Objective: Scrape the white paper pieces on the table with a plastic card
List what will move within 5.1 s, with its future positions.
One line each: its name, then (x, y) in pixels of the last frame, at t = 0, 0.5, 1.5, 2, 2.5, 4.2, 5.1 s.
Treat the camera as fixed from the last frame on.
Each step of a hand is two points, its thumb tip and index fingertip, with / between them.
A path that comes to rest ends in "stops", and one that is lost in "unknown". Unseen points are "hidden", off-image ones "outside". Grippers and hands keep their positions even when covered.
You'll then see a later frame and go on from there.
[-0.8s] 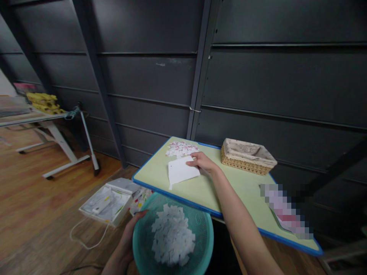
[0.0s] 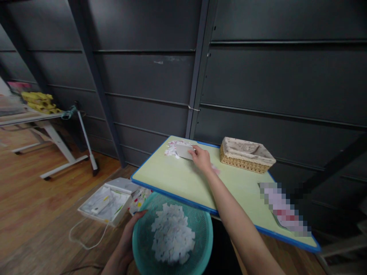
white plastic card: (184, 152) (189, 153) (189, 158) (189, 162) (187, 165) (184, 160) (180, 176)
right hand: (191, 151)/(191, 147) (195, 150)/(196, 146) (195, 152)/(194, 152) (193, 155)/(193, 154) (191, 158)/(193, 156) (189, 156)/(189, 154) (184, 167)/(183, 164)

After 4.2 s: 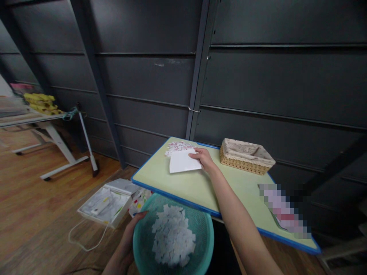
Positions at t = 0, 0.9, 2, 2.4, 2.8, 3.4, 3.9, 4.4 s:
white plastic card: (184, 161) (181, 177) (191, 158) (196, 157) (191, 160) (192, 159) (189, 161) (184, 172)
right hand: (189, 157)/(189, 155) (184, 168)/(183, 165) (197, 151)/(197, 151) (203, 151)/(202, 151) (197, 154)/(197, 156) (198, 154)/(198, 155) (195, 155)/(196, 156) (186, 163)/(190, 163)

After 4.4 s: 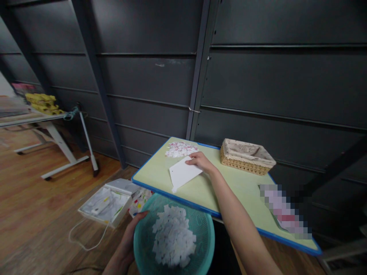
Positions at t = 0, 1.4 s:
white plastic card: (185, 173) (182, 154)
right hand: (187, 164)/(191, 163) (190, 154)/(191, 155)

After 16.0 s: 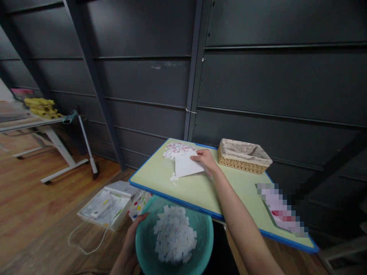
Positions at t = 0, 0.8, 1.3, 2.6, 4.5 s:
white plastic card: (188, 164) (186, 171) (184, 169) (186, 168) (187, 154)
small clump of white paper scraps: (174, 178) (173, 187) (172, 192) (172, 192) hidden
left hand: (152, 216)/(152, 211) (151, 218)/(147, 218) (151, 217)/(151, 213) (152, 217)/(149, 215) unknown
right hand: (191, 158)/(197, 160) (189, 163)/(194, 163) (187, 163)/(193, 163) (189, 162)/(192, 162) (194, 153)/(194, 153)

